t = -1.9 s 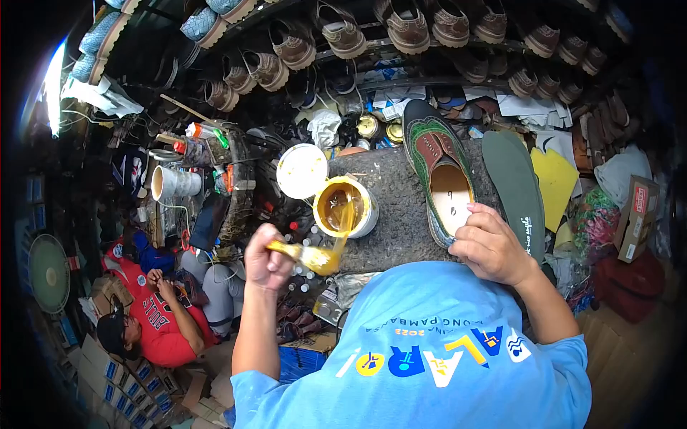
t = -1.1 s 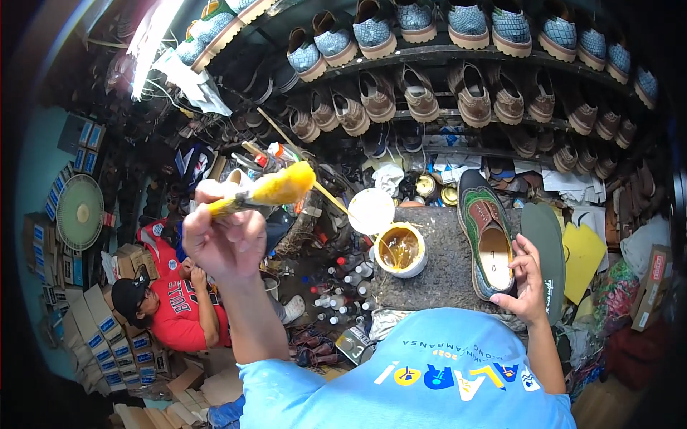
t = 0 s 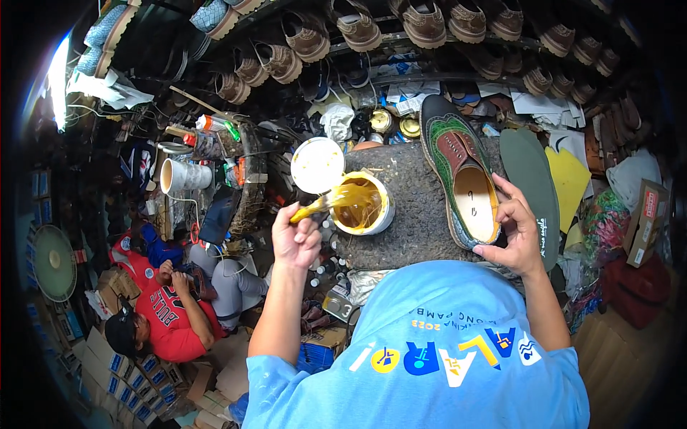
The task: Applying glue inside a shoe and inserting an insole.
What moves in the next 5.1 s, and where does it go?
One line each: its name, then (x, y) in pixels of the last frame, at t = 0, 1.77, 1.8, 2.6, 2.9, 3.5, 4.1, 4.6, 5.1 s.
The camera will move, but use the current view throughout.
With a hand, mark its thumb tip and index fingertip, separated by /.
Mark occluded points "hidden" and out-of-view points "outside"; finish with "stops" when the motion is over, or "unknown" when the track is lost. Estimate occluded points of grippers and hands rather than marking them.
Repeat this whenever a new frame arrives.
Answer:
yellow glue brush: (322, 204) (468, 191) (472, 191) (460, 180) (462, 176) (482, 188) (465, 192) (451, 195) (454, 194)
left hand: (291, 201)/(298, 216) (471, 198)/(461, 200) (469, 202)/(461, 203) (459, 183)/(453, 187) (457, 184)/(455, 183) (463, 196)/(464, 197) (447, 219)/(472, 217) (427, 224)/(454, 211) (436, 225)/(451, 210)
right hand: (478, 248)/(496, 220) (474, 252)/(491, 198) stops

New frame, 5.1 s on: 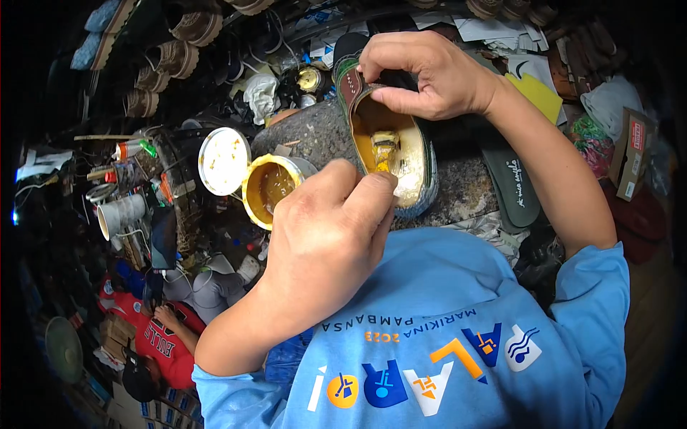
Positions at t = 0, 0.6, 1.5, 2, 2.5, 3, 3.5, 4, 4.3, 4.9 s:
yellow glue brush: (383, 161) (390, 162) hidden hidden hidden (415, 130) (408, 142) (401, 156) (386, 155) (385, 188)
green and brown brogue shoe: (384, 129) (387, 134) (405, 146) (404, 148) (428, 124) (405, 106) (407, 149) (387, 131) stops
left hand: (369, 206)/(382, 185) (389, 210)/(385, 204) (381, 149)/(379, 138) (369, 122)/(364, 122) (395, 143)/(392, 143) (396, 188)/(398, 181) (377, 118)/(370, 121) (405, 204)/(389, 202) (386, 210)/(372, 203) (391, 203)/(369, 205)
right hand: (379, 98)/(374, 75) (365, 88)/(365, 78) (355, 97)/(363, 91) (356, 87)/(361, 88) (387, 61)/(386, 54) (389, 66)/(387, 61) (355, 77)/(358, 80) (356, 87)/(348, 76) (364, 89)/(367, 93) (366, 98)/(371, 95)

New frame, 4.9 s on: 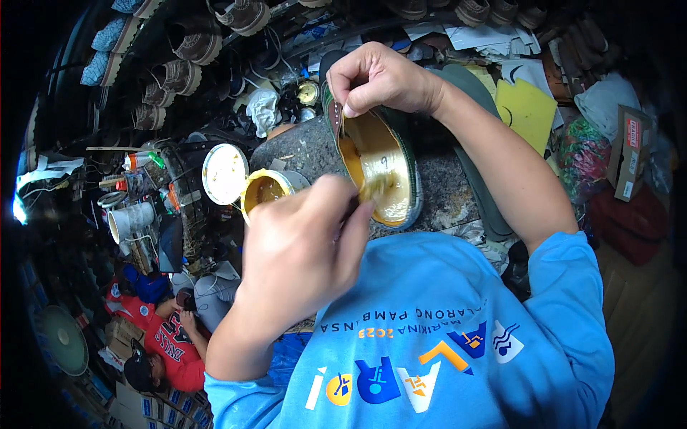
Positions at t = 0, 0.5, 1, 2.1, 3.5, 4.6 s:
yellow glue brush: (365, 195) (234, 203) (257, 194) stops
green and brown brogue shoe: (374, 145) (377, 136) (377, 136) (401, 162) (432, 162) hidden
dark green insole: (479, 177) (479, 177) (476, 140) (319, 87) (272, 88) (343, 88)
left hand: (365, 208)/(343, 210) (201, 233)/(211, 219) (198, 202)/(181, 177) (255, 155)/(278, 99) (343, 177)/(347, 157) (402, 193)/(390, 188)
right hand: (348, 114)/(354, 111) (438, 115)/(439, 93) (484, 211)/(516, 176) (419, 221)/(432, 188) (433, 221)/(462, 188) (442, 223)/(443, 221)

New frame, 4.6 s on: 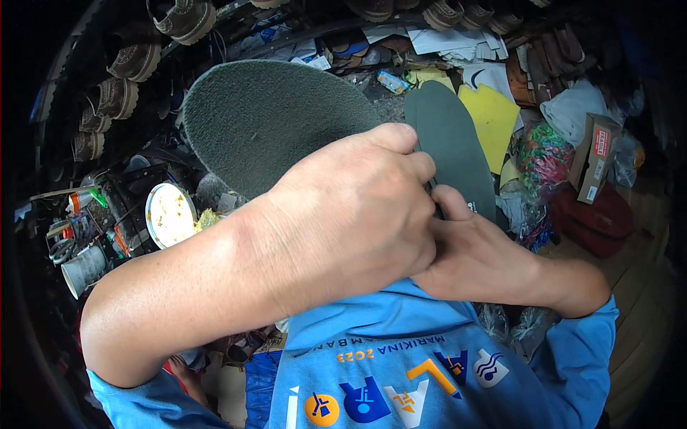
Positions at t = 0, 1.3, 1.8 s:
green and brown brogue shoe: hidden (319, 117) (317, 134)
dark green insole: (301, 123) (353, 174) (337, 199)
left hand: (379, 252)/(365, 247) (296, 224)/(331, 166) (262, 259)/(313, 221)
right hand: (416, 265)/(417, 263) (337, 248)/(330, 236) (339, 250)/(336, 239)

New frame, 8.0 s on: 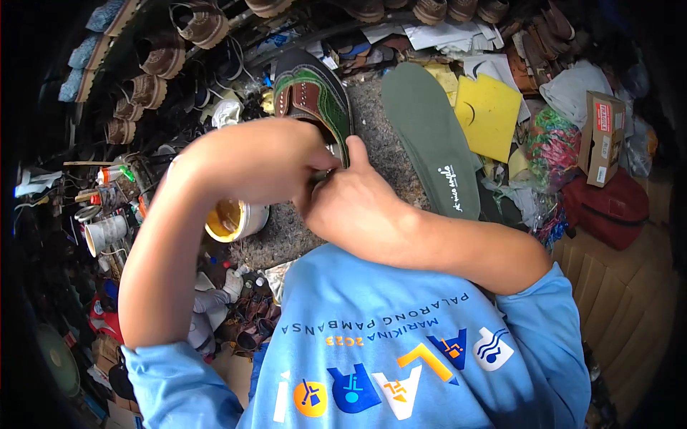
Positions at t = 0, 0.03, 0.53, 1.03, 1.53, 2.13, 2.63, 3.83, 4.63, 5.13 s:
yellow glue brush: (201, 203) (201, 203) (201, 203) (201, 203) (201, 203) (201, 203) (201, 203) (201, 203) (149, 252) (209, 216)
green and brown brogue shoe: (313, 113) (316, 117) (306, 127) (311, 129) (313, 119) (307, 115) (318, 124) (323, 135) (326, 136) (316, 146)
dark green insole: (327, 145) (322, 156) (310, 155) (326, 150) (328, 156) hidden hidden (341, 177) (351, 163) (331, 176)
left hand: (287, 174)/(302, 161) (278, 170)/(301, 155) (321, 218)/(319, 205) (311, 208)/(316, 190) (286, 178)/(305, 164) (306, 168)/(300, 166) (305, 198)/(323, 191) (200, 238)/(177, 217) (138, 258)/(142, 247) (202, 215)/(204, 220)
right hand: (330, 206)/(322, 196) (333, 206)/(327, 196) (350, 177)/(353, 173) (369, 186)/(371, 183) (357, 201)/(354, 200) (350, 205)/(339, 199) (362, 217)/(366, 214) (362, 230)/(365, 229) (343, 99)/(337, 94) (333, 114)/(325, 112)

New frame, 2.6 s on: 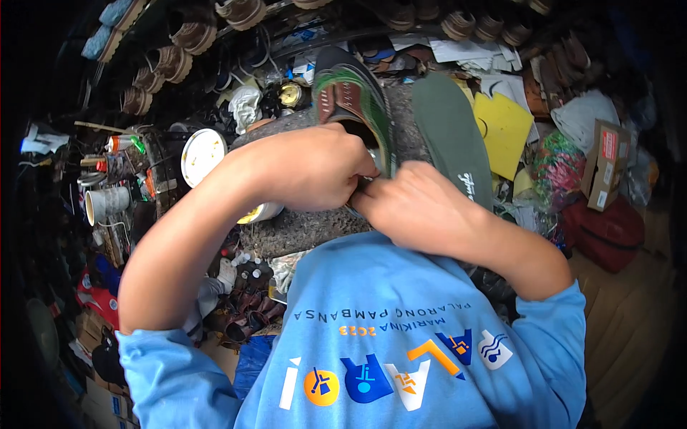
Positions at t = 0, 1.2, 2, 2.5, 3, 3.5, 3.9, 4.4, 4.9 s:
yellow glue brush: (227, 176) (227, 176) (163, 219) (226, 194) (202, 222) (75, 249) (258, 224) (354, 157) (360, 160)
green and brown brogue shoe: (354, 118) (356, 129) (360, 130) (352, 138) (361, 131) (365, 136) (356, 133) (357, 123) (353, 123)
dark green insole: hidden (368, 172) (381, 160) (362, 169) (379, 161) (382, 167) (367, 163) (376, 174) (376, 176)
left hand: (333, 186)/(351, 182) (213, 216)/(191, 191) (146, 225)/(152, 215) (218, 193)/(219, 199) (175, 213)/(181, 222) (66, 258)/(69, 246) (248, 248)/(247, 221) (348, 162)/(347, 156) (347, 171)/(354, 160)
right hand: (384, 212)/(387, 211) (384, 225)/(388, 224) (383, 98)/(378, 92) (372, 111)/(367, 107) (383, 106)/(369, 105) (388, 110)/(375, 111) (370, 105)/(352, 107) (368, 112)/(351, 113) (359, 115)/(347, 115)

